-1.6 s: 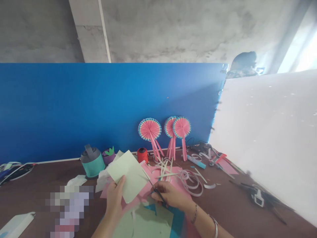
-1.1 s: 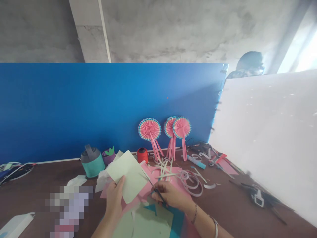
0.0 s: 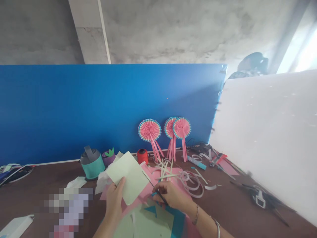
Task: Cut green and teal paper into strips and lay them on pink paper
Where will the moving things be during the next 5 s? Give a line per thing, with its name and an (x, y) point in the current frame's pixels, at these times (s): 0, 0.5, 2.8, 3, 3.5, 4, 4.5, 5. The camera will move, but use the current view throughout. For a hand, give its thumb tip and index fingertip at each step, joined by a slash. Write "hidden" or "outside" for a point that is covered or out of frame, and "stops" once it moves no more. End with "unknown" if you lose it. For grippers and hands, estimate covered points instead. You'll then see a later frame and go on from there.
light green paper sheet: (128, 177) (129, 177) (139, 183) (140, 184) (142, 186) (142, 186) (142, 187) (144, 190)
left hand: (127, 177)/(126, 175) (127, 176)/(128, 175) (136, 180)/(138, 179) (138, 182)/(139, 181) (140, 183)/(140, 182) (139, 183)/(140, 183) (140, 184)/(140, 182) (142, 186)/(144, 185)
right hand: (154, 198)/(153, 196) (152, 197)/(153, 194) (159, 196)/(150, 190) (159, 194)/(150, 189) (157, 193)/(150, 190) (157, 194)/(151, 191) (156, 194)/(151, 192) (157, 192)/(151, 188)

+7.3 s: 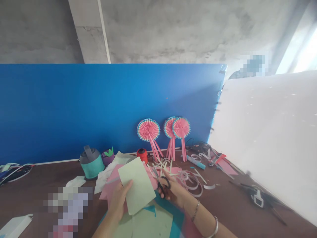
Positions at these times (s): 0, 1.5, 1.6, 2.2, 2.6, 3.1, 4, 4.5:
light green paper sheet: (137, 185) (126, 178) stops
black-handled scissors: (159, 180) (152, 190) stops
left hand: (134, 180)/(134, 179) (123, 175)/(122, 172) stops
right hand: (157, 177)/(156, 175) (152, 201)/(151, 199) stops

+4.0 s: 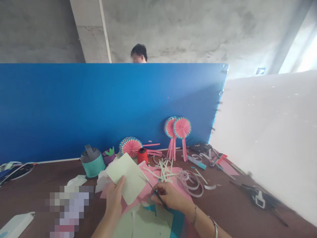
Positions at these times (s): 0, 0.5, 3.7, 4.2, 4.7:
light green paper sheet: (127, 178) (127, 178) hidden (136, 181) (140, 184)
right hand: (153, 200)/(151, 198) (154, 199)/(151, 197) (152, 198)/(151, 195) (155, 199)/(152, 194) (159, 197)/(150, 191)

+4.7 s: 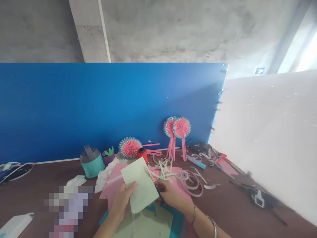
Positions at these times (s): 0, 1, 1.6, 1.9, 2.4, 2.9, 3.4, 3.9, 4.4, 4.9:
light green paper sheet: (140, 184) (140, 184) (142, 188) (143, 190) (144, 192) (144, 192) (145, 195) (145, 195) (140, 189) (139, 189)
black-handled scissors: (155, 184) (155, 184) (156, 184) (156, 183) (156, 183) (156, 183) (157, 183) (157, 182) (163, 177) (165, 176)
left hand: (139, 181)/(139, 181) (139, 182)/(139, 181) (140, 182)/(140, 182) (142, 184)/(142, 183) (142, 185)/(143, 185) (142, 185)/(143, 184) (144, 187)/(147, 185) (144, 187)/(146, 185) (138, 182)/(139, 183) (138, 182)/(137, 183)
right hand: (158, 197)/(150, 191) (158, 198)/(151, 192) (157, 196)/(151, 192) (157, 195)/(151, 190) (157, 193)/(151, 190) (158, 194)/(150, 190) (157, 193)/(151, 189) (158, 191)/(152, 189) (162, 174)/(157, 174) (164, 173)/(163, 179)

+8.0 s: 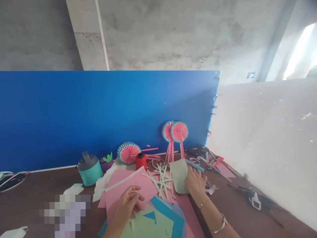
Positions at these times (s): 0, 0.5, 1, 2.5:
pile of light green paper strips: (162, 180) (160, 174) (159, 173) (160, 170)
left hand: (141, 191)/(141, 190) (146, 209)/(153, 203) (142, 205)/(146, 192) (136, 195)/(142, 189)
right hand: (192, 175)/(187, 170) (161, 190)/(157, 188) (163, 191)/(156, 183) (158, 188)/(158, 190)

